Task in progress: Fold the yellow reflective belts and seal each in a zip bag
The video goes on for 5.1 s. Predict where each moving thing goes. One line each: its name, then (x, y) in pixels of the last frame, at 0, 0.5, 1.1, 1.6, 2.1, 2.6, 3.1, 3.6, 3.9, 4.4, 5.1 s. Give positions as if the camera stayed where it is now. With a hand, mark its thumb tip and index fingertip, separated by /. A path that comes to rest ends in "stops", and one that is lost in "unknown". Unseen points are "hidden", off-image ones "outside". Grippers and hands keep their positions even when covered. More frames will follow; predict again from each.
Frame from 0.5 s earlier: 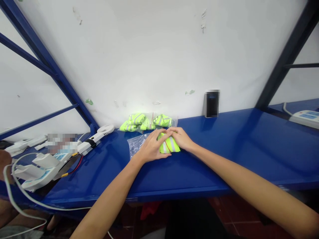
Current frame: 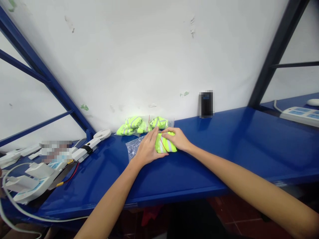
folded yellow reflective belt: (166, 143) (165, 144) (160, 142) (156, 145) (142, 148) (152, 166) (156, 165) stops
clear plastic zip bag: (144, 148) (145, 147) (146, 147) (147, 147) (151, 148) (154, 164) (155, 163) (156, 165) stops
left hand: (167, 155)/(159, 127) (168, 154)/(162, 131) (166, 152)/(160, 132) (163, 149)/(162, 136) (164, 150)/(165, 131) (159, 145)/(160, 150) (153, 141)/(154, 140) (158, 144)/(157, 144) (156, 142)/(156, 144) (160, 142)/(159, 144) (161, 145)/(161, 145)
right hand: (163, 134)/(161, 135) (163, 136)/(163, 132) (162, 137)/(161, 133) (163, 140)/(159, 141) (157, 146)/(154, 150) (162, 145)/(164, 145) (165, 147)/(167, 146) (163, 145)/(162, 145) (164, 144)/(163, 146) stops

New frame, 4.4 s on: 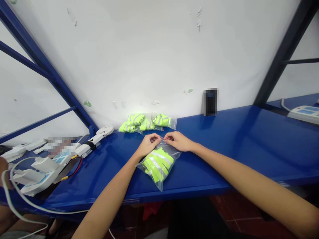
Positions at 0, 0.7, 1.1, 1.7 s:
right hand: (165, 141)/(165, 143) (165, 142)/(166, 145) (171, 144)/(174, 148) (183, 148)/(190, 154)

